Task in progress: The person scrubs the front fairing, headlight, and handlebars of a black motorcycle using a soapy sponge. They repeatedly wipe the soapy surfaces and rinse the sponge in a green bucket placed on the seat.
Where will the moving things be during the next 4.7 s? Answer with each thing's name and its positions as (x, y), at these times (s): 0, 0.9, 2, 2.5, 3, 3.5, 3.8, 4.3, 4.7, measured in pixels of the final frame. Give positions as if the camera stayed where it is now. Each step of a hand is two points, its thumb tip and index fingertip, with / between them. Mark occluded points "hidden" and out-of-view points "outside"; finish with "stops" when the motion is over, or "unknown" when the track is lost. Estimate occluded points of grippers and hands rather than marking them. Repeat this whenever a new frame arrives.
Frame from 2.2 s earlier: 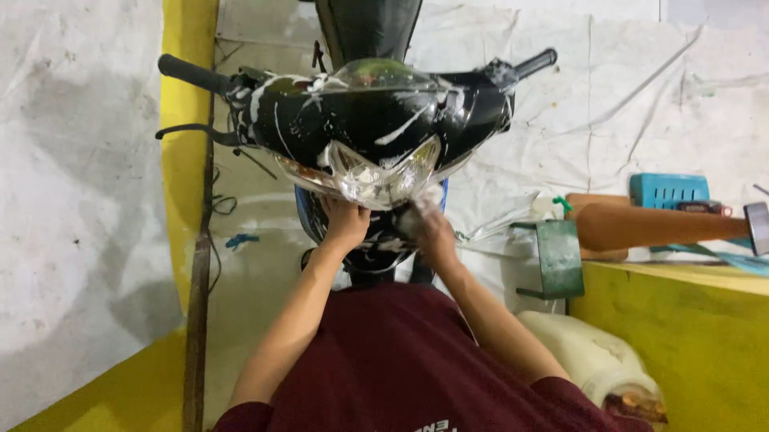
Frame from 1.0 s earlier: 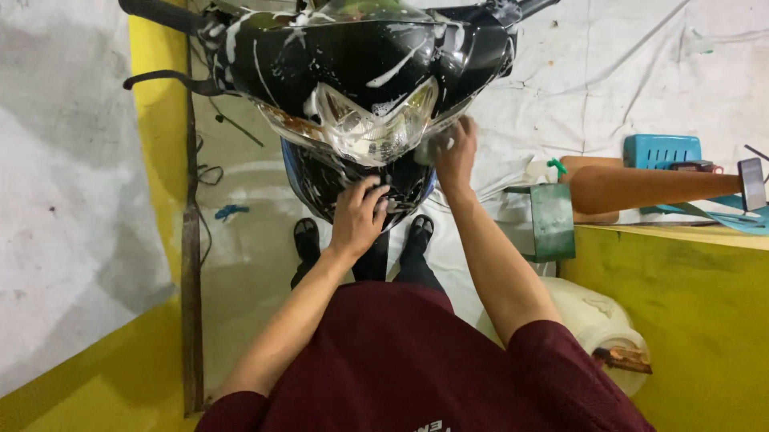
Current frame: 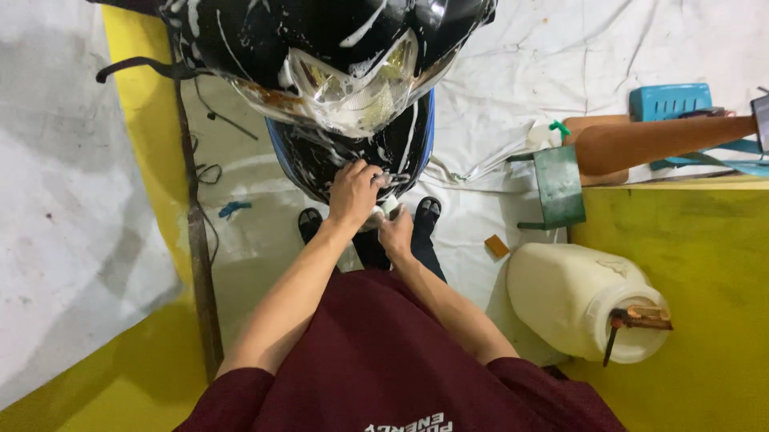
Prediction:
soapy pale green sponge: (386, 212) (431, 154) (285, 156) (355, 230) (267, 141) (281, 154) (263, 128) (378, 166) (382, 161)
left hand: (380, 182)/(378, 173) (354, 176)/(352, 170) (285, 180)/(262, 155) (354, 230)/(344, 224) (279, 156)/(266, 143) (280, 161)/(279, 148) (265, 124)/(255, 101) (356, 190)/(356, 182) (301, 159)/(313, 148)
right hand: (376, 213)/(387, 212) (436, 146)/(441, 145) (334, 188)/(322, 166) (348, 187)/(343, 173) (350, 194)/(339, 174) (310, 183)/(296, 161) (289, 149)/(278, 125) (382, 197)/(374, 179) (386, 170)/(390, 153)

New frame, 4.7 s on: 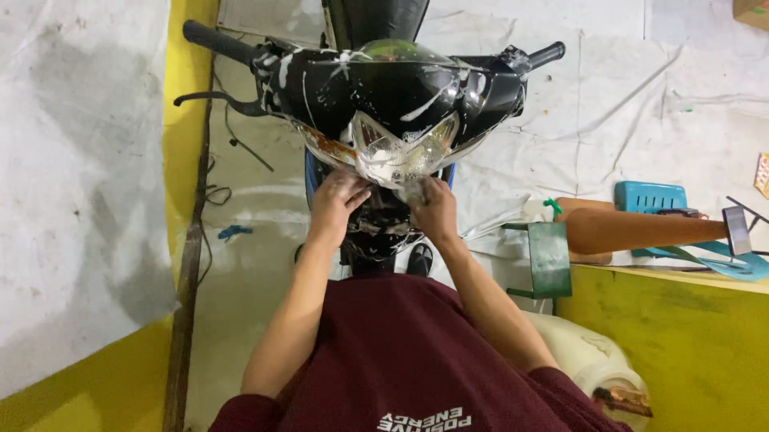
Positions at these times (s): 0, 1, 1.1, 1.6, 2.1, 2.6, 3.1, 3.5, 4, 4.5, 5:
soapy pale green sponge: (412, 190) (494, 70) (487, 58) (456, 50) (365, 55) (319, 81) (433, 89) (497, 86) (518, 85) (403, 76) (338, 104)
left hand: (346, 176)/(355, 168) (290, 105)/(274, 89) (292, 101)/(276, 87) (294, 101)/(289, 87) (294, 104)/(291, 89) (287, 112)/(287, 94) (288, 120)/(285, 104) (286, 122)/(286, 102) (277, 116)/(273, 99) (287, 115)/(285, 100) (272, 124)/(280, 104)
right hand: (414, 198)/(420, 183) (497, 66)/(495, 39) (485, 67)/(486, 34) (434, 66)/(453, 25) (325, 93)/(340, 34) (301, 119)/(300, 73) (395, 113)/(404, 72) (507, 65)/(490, 55) (496, 90)/(516, 59) (350, 110)/(381, 41) (324, 144)/(306, 91)

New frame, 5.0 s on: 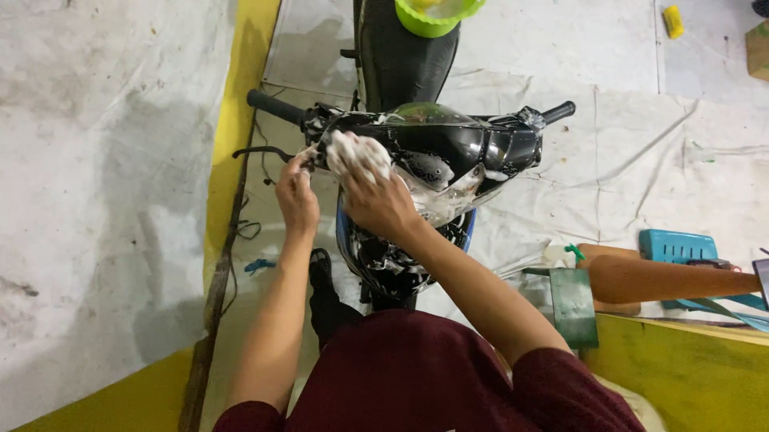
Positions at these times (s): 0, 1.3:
soapy pale green sponge: (359, 157) (403, 211)
left hand: (302, 170)/(310, 153) (362, 212)/(353, 205)
right hand: (346, 189)/(333, 148) (392, 240)/(373, 227)

